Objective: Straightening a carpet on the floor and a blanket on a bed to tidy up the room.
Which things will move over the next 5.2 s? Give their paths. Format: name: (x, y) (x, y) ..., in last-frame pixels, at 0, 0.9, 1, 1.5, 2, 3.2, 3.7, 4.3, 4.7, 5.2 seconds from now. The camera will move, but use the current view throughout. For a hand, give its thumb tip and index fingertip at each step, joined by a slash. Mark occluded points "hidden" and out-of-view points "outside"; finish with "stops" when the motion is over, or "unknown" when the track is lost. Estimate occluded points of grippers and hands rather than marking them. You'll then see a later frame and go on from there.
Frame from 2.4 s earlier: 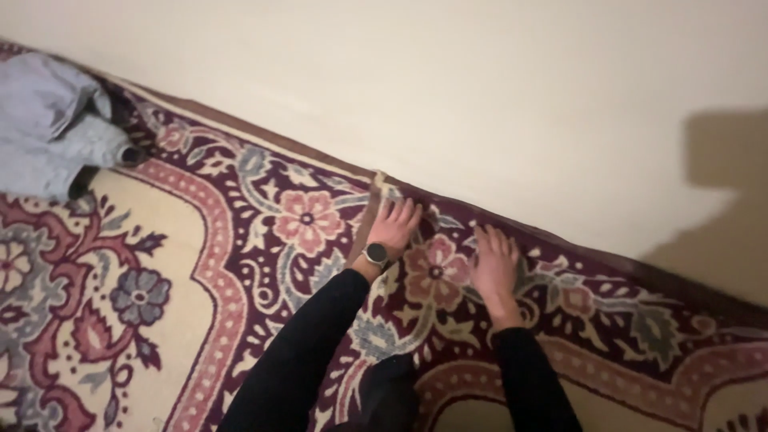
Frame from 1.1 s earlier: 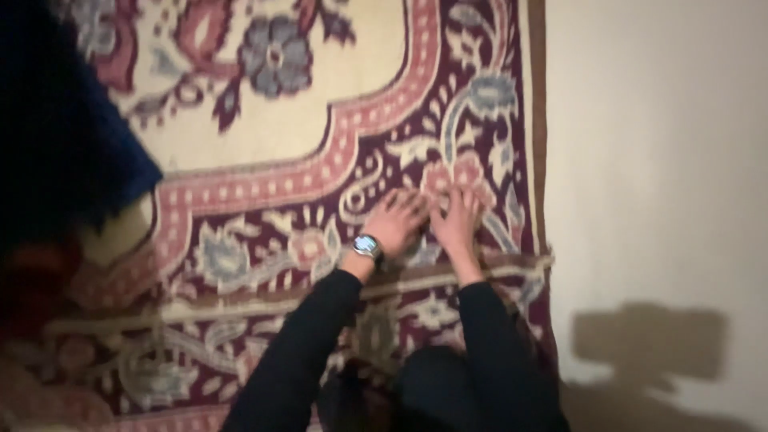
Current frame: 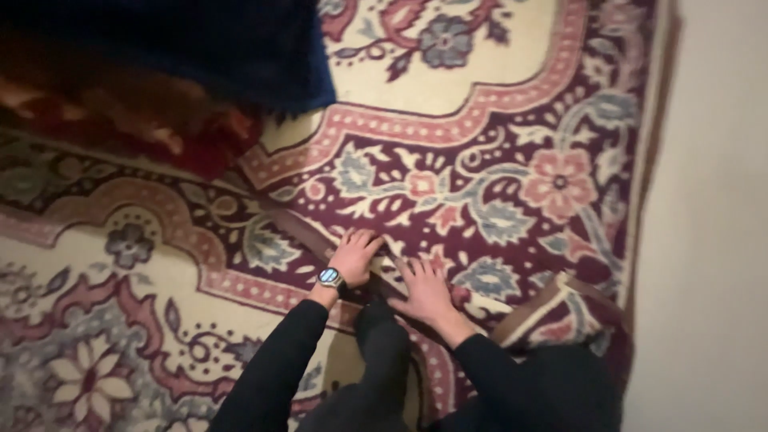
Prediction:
maroon and cream floral carpet: (180, 300) (223, 293) (233, 300) (327, 270) (334, 278) (256, 284) (215, 290) (254, 283) stops
left hand: (366, 264)/(384, 238) (366, 246)/(375, 224) (375, 246)/(383, 226) (453, 236)/(454, 229) (459, 256)/(475, 238) (408, 223)/(408, 218) (365, 222)/(368, 214) (431, 253)/(448, 229) (435, 251)/(442, 219) (418, 264)/(421, 233)
right hand: (392, 303)/(397, 261) (489, 247)/(489, 241) (505, 255)/(515, 255) (633, 275)/(641, 270) (586, 277)/(633, 251) (429, 232)/(431, 221) (397, 231)/(402, 222) (435, 275)/(440, 248) (447, 245)/(459, 213) (502, 238)/(527, 217)

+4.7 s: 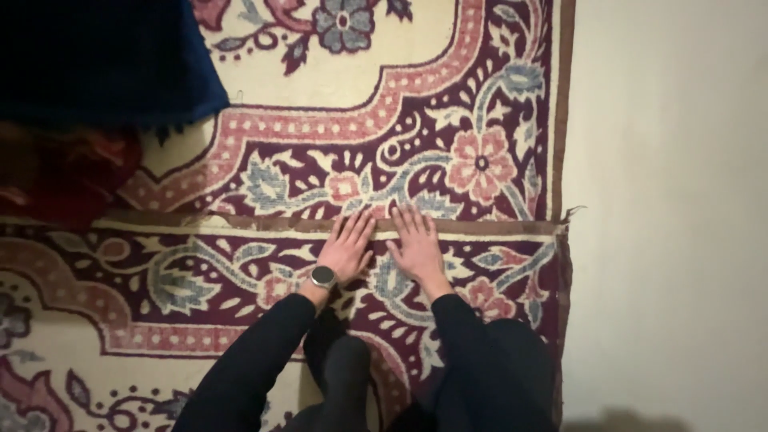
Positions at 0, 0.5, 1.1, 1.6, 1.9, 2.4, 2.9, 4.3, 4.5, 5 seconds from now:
maroon and cream floral carpet: (180, 336) (180, 336) (180, 336) (180, 336) outside outside stops
left hand: (374, 251)/(375, 218) (359, 269)/(356, 235) (256, 269)/(246, 239) (234, 262)/(215, 234) (222, 258)/(200, 233) (228, 257)/(209, 230) (192, 232)/(199, 222) outside outside outside
right hand: (385, 243)/(392, 208) (439, 226)/(460, 201) (293, 237)/(294, 217) (260, 230)/(273, 225) (222, 220)/(230, 210) (283, 233)/(273, 206) (232, 239)/(216, 217) outside outside outside

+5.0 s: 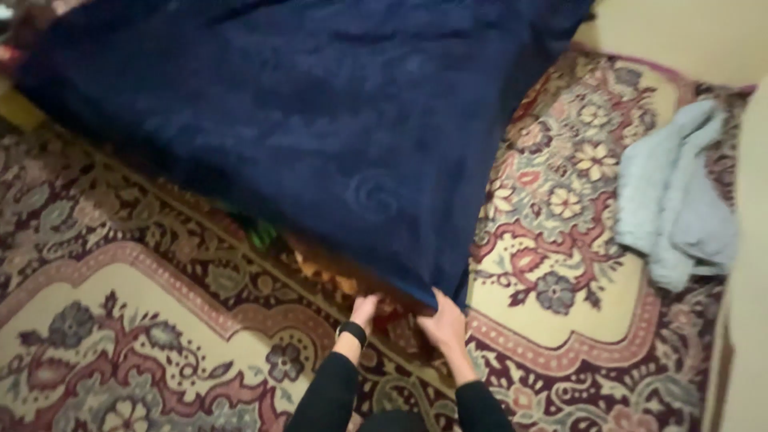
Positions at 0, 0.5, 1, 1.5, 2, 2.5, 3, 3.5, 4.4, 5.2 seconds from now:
navy blue blanket: (324, 96) (324, 96) outside (312, 5) outside (303, 21) (325, 18) (314, 23) (309, 42) (304, 69)
brown and orange patterned blanket: (348, 274) (342, 259) (331, 210) (439, 153) (436, 164) (436, 164) (433, 313) outside stops
left hand: (379, 289)/(373, 289) (386, 296)/(392, 304) (378, 231)/(387, 216) (348, 246)/(348, 252) (417, 318)/(419, 323) (361, 237)/(347, 252) (366, 226)/(379, 231) (359, 319)/(358, 325) (332, 252)/(337, 212) (316, 276)/(335, 225)
right hand: (417, 314)/(426, 284) (434, 304)/(444, 266) (488, 223)/(486, 235) (376, 233)/(381, 231) (416, 308)/(409, 300) (397, 241)/(398, 248) (454, 279)/(448, 283) (442, 314)/(444, 311) (345, 248)/(337, 226) (369, 267)/(367, 256)

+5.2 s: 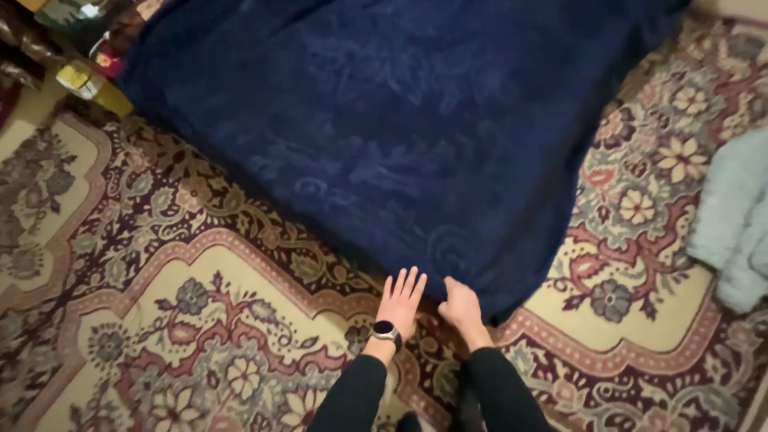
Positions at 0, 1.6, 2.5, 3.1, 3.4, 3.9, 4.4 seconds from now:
navy blue blanket: (390, 108) (415, 41) stops
left hand: (409, 319)/(424, 276) (333, 298)/(340, 281) outside outside (8, 37)/(25, 36) (83, 43)/(93, 41) (160, 33)/(163, 29)
right hand: (447, 300)/(445, 289) (360, 284)/(360, 285) (17, 87)/(5, 73) (2, 35)/(14, 29) (36, 35)/(55, 33) (109, 38)/(131, 35) (99, 42)/(105, 36)

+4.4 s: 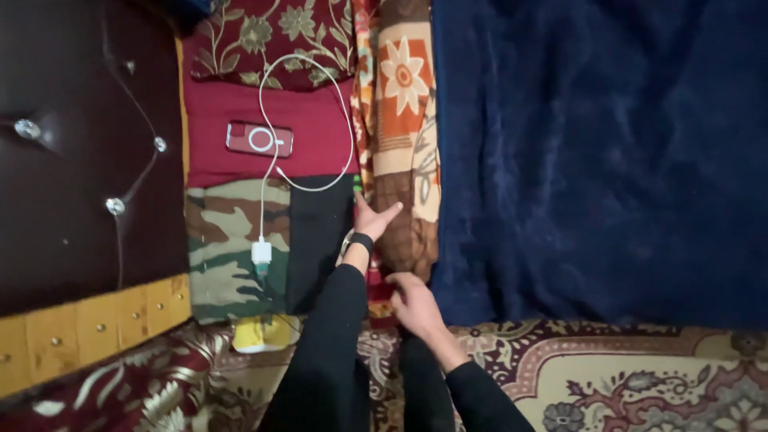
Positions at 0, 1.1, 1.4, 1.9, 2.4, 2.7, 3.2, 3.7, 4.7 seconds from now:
navy blue blanket: (606, 162) (735, 99) outside (742, 168) (699, 162) (699, 162) (692, 184) (670, 177) outside
brown and orange patterned blanket: (404, 132) (427, 93) (418, 137) (395, 59) (414, 78) stops
left hand: (400, 207)/(356, 190) (425, 258)/(411, 233) (407, 313)/(404, 289) (399, 328)/(395, 303) (363, 324)/(370, 316) (413, 287)/(386, 262) (397, 280)/(384, 268) (364, 279)/(361, 270) outside
right hand: (397, 292)/(388, 277) (496, 256)/(505, 232) (499, 343)/(509, 302) (400, 359)/(407, 307) (379, 343)/(370, 321) (443, 326)/(456, 301) (398, 334)/(427, 293) (368, 331)/(380, 295) outside

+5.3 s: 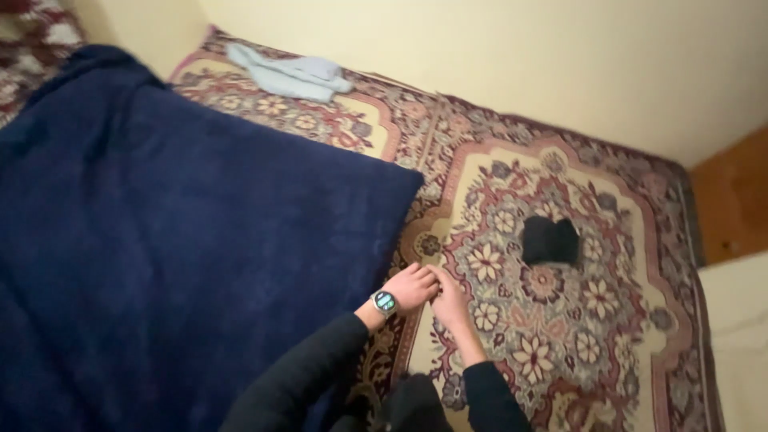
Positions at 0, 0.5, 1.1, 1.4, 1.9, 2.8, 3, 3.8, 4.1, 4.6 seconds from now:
navy blue blanket: (168, 246) (168, 246) (168, 246) (168, 246) (168, 246) (168, 246) (168, 246) (168, 246) (120, 127) (136, 140)
left hand: (434, 289)/(436, 285) (495, 194)/(500, 186) (460, 88)/(462, 78) (417, 53)/(415, 48) (349, 28)/(342, 22) outside outside (112, 44)/(101, 49) (110, 49)/(100, 56) (98, 44)/(89, 51)
right hand: (437, 292)/(428, 263) (510, 189)/(509, 173) (477, 80)/(471, 70) (432, 45)/(424, 40) (348, 7)/(338, 9) outside outside (94, 53)/(66, 54) (66, 50)/(59, 59) (90, 59)/(87, 67)

